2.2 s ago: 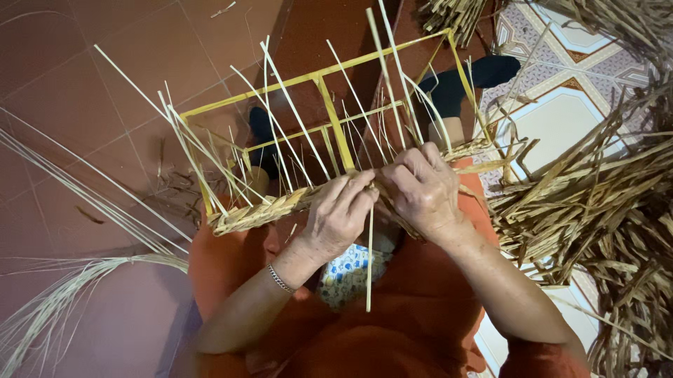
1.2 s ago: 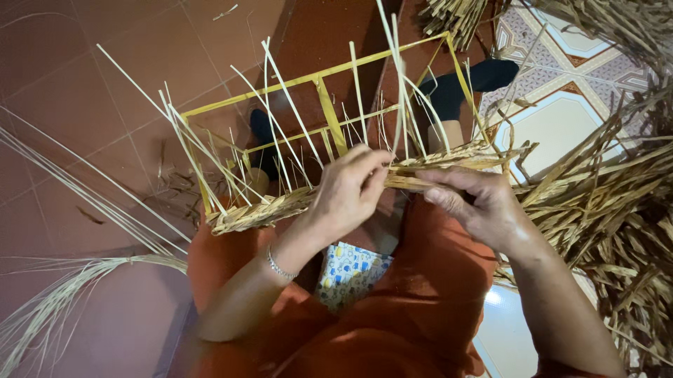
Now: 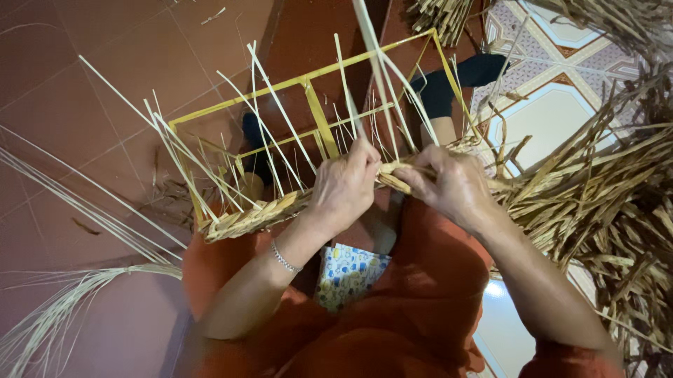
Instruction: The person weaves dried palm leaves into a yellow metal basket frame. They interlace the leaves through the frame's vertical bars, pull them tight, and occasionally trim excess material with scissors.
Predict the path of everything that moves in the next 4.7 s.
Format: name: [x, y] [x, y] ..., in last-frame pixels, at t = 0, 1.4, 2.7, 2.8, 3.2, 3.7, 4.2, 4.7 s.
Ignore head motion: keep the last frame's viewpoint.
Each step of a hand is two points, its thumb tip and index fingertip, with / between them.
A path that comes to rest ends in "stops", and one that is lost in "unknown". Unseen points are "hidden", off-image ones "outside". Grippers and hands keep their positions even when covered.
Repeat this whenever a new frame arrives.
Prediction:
dried palm leaf weaving strands: [405, 176] [428, 172] [412, 173] [412, 175] [421, 170] [431, 173] [440, 169] [467, 173]
left hand: [371, 164]/[369, 164] [388, 164]/[392, 169] [386, 158]/[384, 159] [391, 150]/[387, 150] [387, 149]/[384, 135] [409, 154]/[410, 155] [411, 166]/[414, 162] [391, 183]/[421, 154]
right hand: [403, 167]/[418, 166] [448, 188]/[440, 170] [414, 166]/[430, 164] [417, 171]/[431, 166] [426, 183]/[438, 168] [431, 196]/[431, 173] [438, 189]/[427, 185] [442, 186]/[436, 170]

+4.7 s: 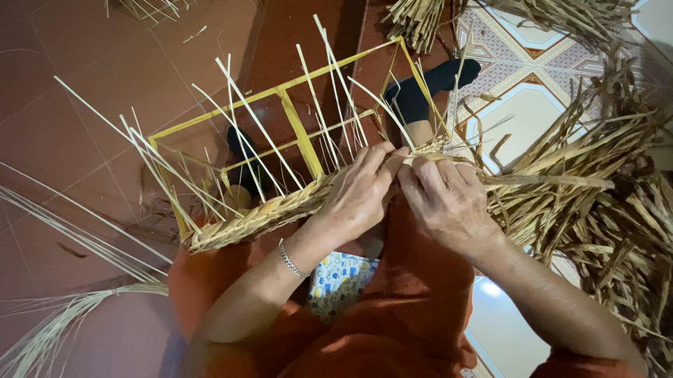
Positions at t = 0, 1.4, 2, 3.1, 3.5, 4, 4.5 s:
dried palm leaf weaving strands: [442, 168] [410, 163] [406, 162] [407, 167] [424, 164] [428, 165] [476, 162]
left hand: [372, 183]/[398, 153] [390, 158]/[385, 154] [392, 169]/[390, 155] [390, 154]/[385, 151] [388, 151]/[387, 125] [379, 147]/[384, 138] [411, 185]/[423, 158]
right hand: [418, 182]/[411, 166] [414, 157]/[427, 145] [405, 162]/[410, 146] [415, 164]/[428, 160] [414, 179]/[432, 166] [445, 189]/[443, 174] [446, 174]/[443, 158]

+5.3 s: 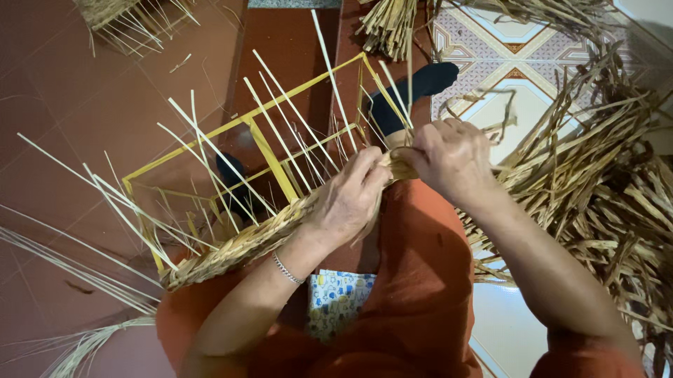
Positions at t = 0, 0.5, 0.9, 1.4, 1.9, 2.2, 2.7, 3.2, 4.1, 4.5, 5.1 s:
yellow metal basket frame with woven sides: [277, 171] [276, 171] [280, 185] [305, 243] [310, 233] [316, 237] [308, 236] [299, 214] [291, 215] stops
dried palm leaf weaving strands: [405, 165] [409, 170] [400, 208] [426, 256] [425, 257] [425, 257] [425, 257] [415, 233] [427, 232] [443, 231] [443, 234]
left hand: [385, 177]/[384, 176] [380, 149]/[377, 148] [378, 182]/[378, 182] [392, 229]/[389, 224] [389, 226]/[385, 225] [394, 231]/[390, 227] [392, 232]/[392, 228] [398, 243]/[393, 244] [393, 212]/[386, 181] [393, 213]/[402, 207] [413, 234]/[414, 224]
right hand: [397, 150]/[425, 147] [421, 157]/[431, 161] [423, 196]/[435, 207] [475, 280]/[468, 282] [503, 318]/[502, 321] [505, 302]/[505, 292] [667, 314]/[666, 314] [446, 257]/[450, 251] [418, 255]/[437, 245] [425, 261]/[428, 262] [474, 253]/[470, 239]

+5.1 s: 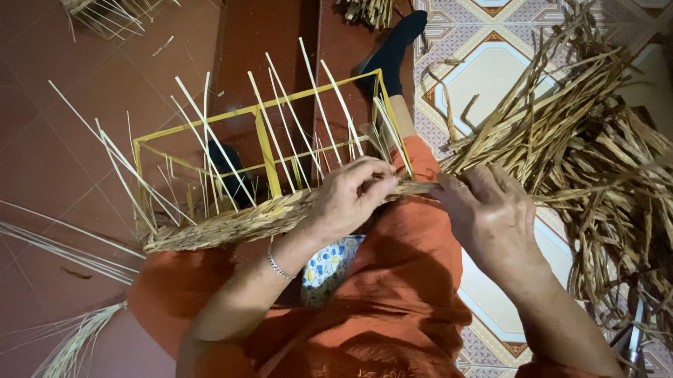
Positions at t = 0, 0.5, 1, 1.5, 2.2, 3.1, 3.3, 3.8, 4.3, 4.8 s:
dried palm leaf weaving strands: [421, 189] [429, 191] [401, 180] [418, 198] [415, 193] [410, 181] [415, 181] [414, 183] [418, 191] [431, 175]
left hand: [388, 183]/[389, 176] [399, 189]/[395, 177] [391, 187]/[381, 186] [390, 161]/[389, 140] [389, 164]/[385, 133] [391, 162]/[400, 156] [397, 160]/[406, 150] [395, 165]/[404, 162] [391, 176]/[405, 168] [392, 197]/[404, 171]
right hand: [443, 193]/[438, 179] [444, 167]/[441, 172] [398, 169]/[420, 166] [412, 171]/[416, 167] [391, 149]/[394, 151] [413, 209]/[427, 190] [419, 203]/[419, 185] [431, 205]/[429, 187] [426, 212]/[426, 195] [453, 160]/[437, 158]

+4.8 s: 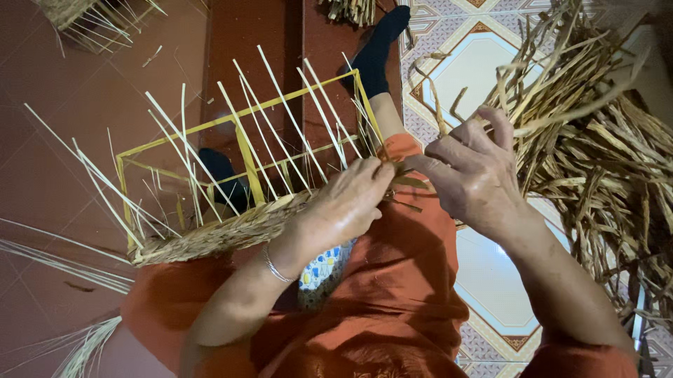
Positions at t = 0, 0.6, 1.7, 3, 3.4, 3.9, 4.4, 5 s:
yellow metal basket frame with woven sides: [252, 176] [254, 173] [253, 173] [253, 172] [262, 169] [265, 165] [229, 163] [198, 144]
dried palm leaf weaving strands: [415, 173] [386, 151] [385, 151] [397, 163] [417, 163] [424, 145] [288, 150] [212, 185]
left hand: [373, 199]/[384, 172] [377, 164]/[365, 138] [389, 184]/[375, 172] [363, 193]/[368, 173] [391, 170]/[391, 161] [396, 147]/[393, 157] [230, 146]/[233, 164] [137, 196]/[149, 211]
right hand: [427, 161]/[410, 159] [398, 155]/[394, 150] [389, 158]/[372, 138] [431, 149]/[423, 136] [429, 137]/[423, 140] [464, 133]/[449, 143] [355, 119]/[345, 116] [287, 152]/[287, 151]

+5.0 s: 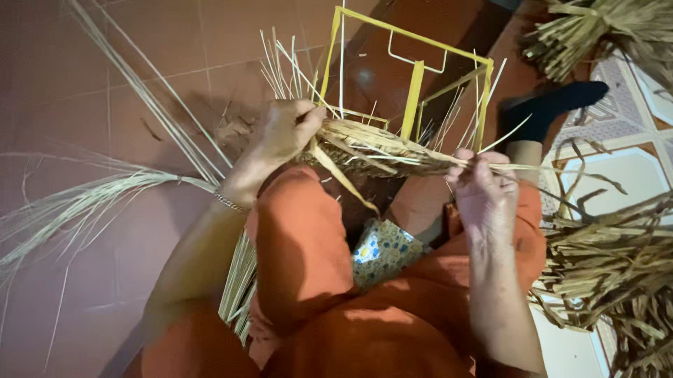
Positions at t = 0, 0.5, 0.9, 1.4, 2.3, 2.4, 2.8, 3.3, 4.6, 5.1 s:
yellow metal basket frame with woven sides: [400, 105] [388, 108] [386, 114] [390, 113] [384, 110] [385, 107] [384, 106] stops
dried palm leaf weaving strands: [389, 147] [397, 151] [387, 168] [380, 175] [317, 167] [342, 164] [354, 166] [348, 171] [356, 181] [367, 180]
left hand: [319, 112]/[314, 130] [316, 118]/[313, 128] [318, 143]/[320, 144] [325, 150]/[327, 161] [318, 185]/[322, 159] [321, 175]/[323, 165] [318, 165]/[314, 165] [338, 156]/[334, 155] [339, 162]/[330, 161] [343, 165]/[337, 155]
right hand: [479, 165]/[479, 164] [471, 162]/[471, 161] [473, 180]/[476, 171] [346, 221]/[353, 200] [324, 167]/[315, 164] [326, 156]/[319, 152] [355, 149]/[357, 148] [344, 185]/[349, 176] [352, 142]/[344, 132] [353, 146]/[358, 145]

